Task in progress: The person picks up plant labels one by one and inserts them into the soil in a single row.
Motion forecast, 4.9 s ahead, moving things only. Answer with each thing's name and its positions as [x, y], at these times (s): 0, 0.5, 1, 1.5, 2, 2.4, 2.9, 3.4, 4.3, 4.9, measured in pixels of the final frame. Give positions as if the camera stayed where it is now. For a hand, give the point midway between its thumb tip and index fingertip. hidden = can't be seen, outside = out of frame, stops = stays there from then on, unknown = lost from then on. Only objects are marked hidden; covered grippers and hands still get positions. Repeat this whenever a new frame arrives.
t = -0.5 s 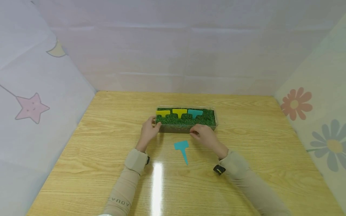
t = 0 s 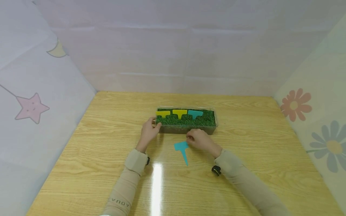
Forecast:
right hand: [190, 139] [189, 145] [189, 146] [189, 145] [189, 146] [188, 148] [188, 147] [190, 145] [191, 143] [191, 141]

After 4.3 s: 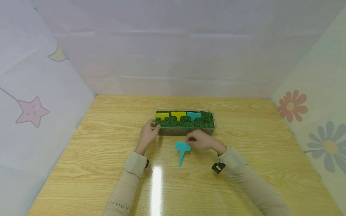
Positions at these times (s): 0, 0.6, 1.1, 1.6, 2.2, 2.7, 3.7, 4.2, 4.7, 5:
blue T-shaped plant label: [183, 149] [183, 146] [183, 143] [188, 136] [194, 131] [203, 123] [210, 116] stops
right hand: [190, 145] [190, 142] [191, 140] [197, 134] [203, 129] [214, 121] [222, 115] [221, 115] stops

